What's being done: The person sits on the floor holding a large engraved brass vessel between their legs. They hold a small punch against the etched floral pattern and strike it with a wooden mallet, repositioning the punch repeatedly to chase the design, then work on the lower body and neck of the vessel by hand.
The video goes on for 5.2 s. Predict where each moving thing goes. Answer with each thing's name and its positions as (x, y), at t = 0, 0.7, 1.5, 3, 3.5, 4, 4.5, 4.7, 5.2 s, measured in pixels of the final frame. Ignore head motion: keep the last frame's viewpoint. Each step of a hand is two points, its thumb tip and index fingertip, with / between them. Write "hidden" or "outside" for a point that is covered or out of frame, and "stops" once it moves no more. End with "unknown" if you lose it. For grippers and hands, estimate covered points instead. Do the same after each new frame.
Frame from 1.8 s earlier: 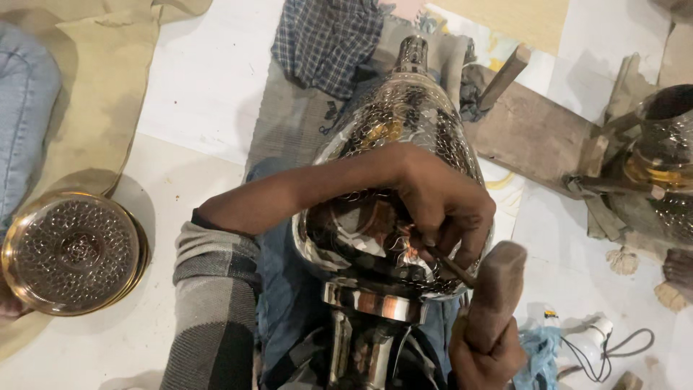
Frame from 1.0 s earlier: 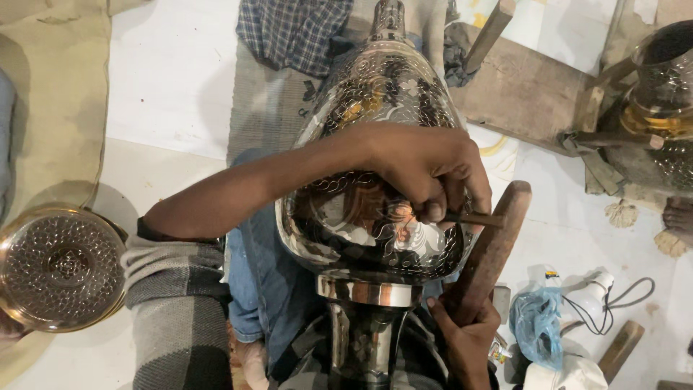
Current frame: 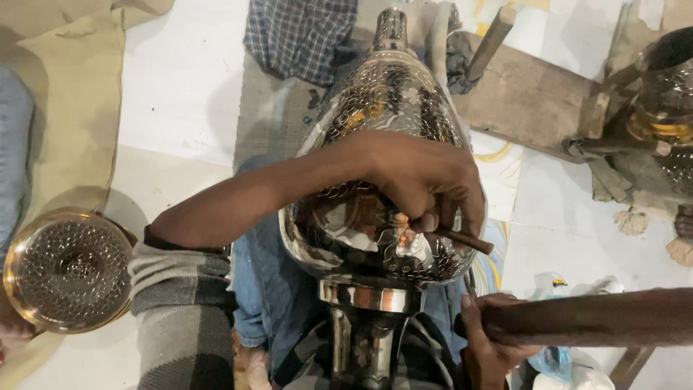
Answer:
wooden mallet stick: (590, 320) (540, 211) (457, 117) (542, 214) (592, 273) (550, 242) (589, 332) (581, 340) (523, 275)
small metal punch: (461, 237) (454, 212) (399, 169) (461, 227) (455, 238) (448, 244) (445, 253) (442, 255) (450, 243)
left hand: (419, 220)/(463, 248) (411, 208)/(463, 202) (392, 192)/(410, 160) (421, 222)/(479, 222) (401, 227)/(467, 245) (399, 231)/(461, 253) (402, 229)/(444, 263) (404, 226)/(445, 264) (410, 233)/(446, 261)
right hand: (476, 303)/(498, 305) (504, 267)/(519, 258) (530, 192)/(536, 167) (483, 277)/(502, 284) (483, 281)/(504, 278) (473, 287)/(488, 294) (478, 289)/(480, 302) (473, 302)/(471, 312) (456, 304)/(472, 302)

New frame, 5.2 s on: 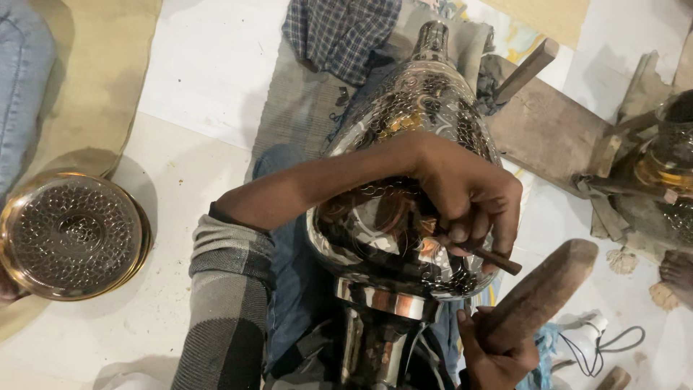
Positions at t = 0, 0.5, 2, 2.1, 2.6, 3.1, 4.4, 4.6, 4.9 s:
wooden mallet stick: (536, 297) (587, 289) (485, 130) (562, 142) (504, 284) (505, 268) (586, 203) (607, 260) (534, 296)
small metal punch: (488, 256) (491, 240) (465, 196) (470, 201) (475, 180) (447, 217) (467, 250) (482, 262) (484, 292)
left hand: (447, 241)/(482, 273) (443, 227)/(493, 253) (433, 206)/(477, 183) (429, 212)/(482, 192) (461, 206)/(490, 173) (446, 234)/(464, 202) (431, 249)/(485, 241) (432, 257)/(499, 265) (463, 267)/(497, 293)
right hand: (465, 317)/(481, 317) (500, 311)/(516, 308) (541, 221)/(547, 200) (531, 241)/(549, 223) (443, 327)/(455, 314) (443, 311)/(454, 302) (549, 301)/(573, 289) (516, 303)/(535, 302) (468, 318)/(486, 317)

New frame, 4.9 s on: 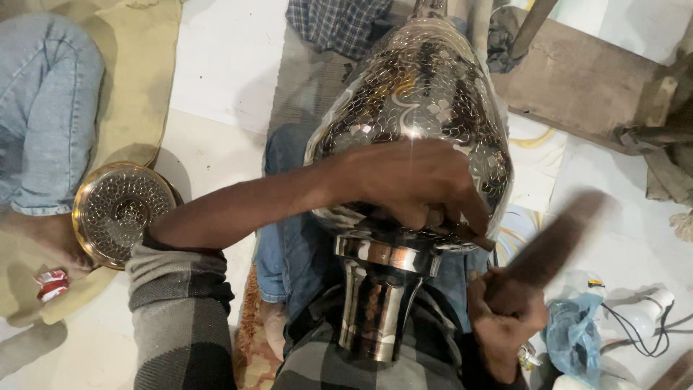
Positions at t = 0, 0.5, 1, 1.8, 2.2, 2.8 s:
wooden mallet stick: (548, 251) (531, 354) (491, 349) (527, 252) (516, 241) (454, 268)
small metal punch: (469, 236) (449, 262) (439, 270) (410, 173) (402, 183) (352, 244)
left hand: (447, 213)/(481, 236) (427, 232)/(455, 257) (425, 237)/(434, 260) (416, 189)/(426, 163) (399, 191)/(412, 165) (358, 251)/(365, 241)
right hand: (477, 279)/(495, 276) (458, 280)/(470, 283) (468, 285)/(473, 284) (450, 272)/(464, 272) (447, 267)/(460, 263) (432, 276)/(473, 245)

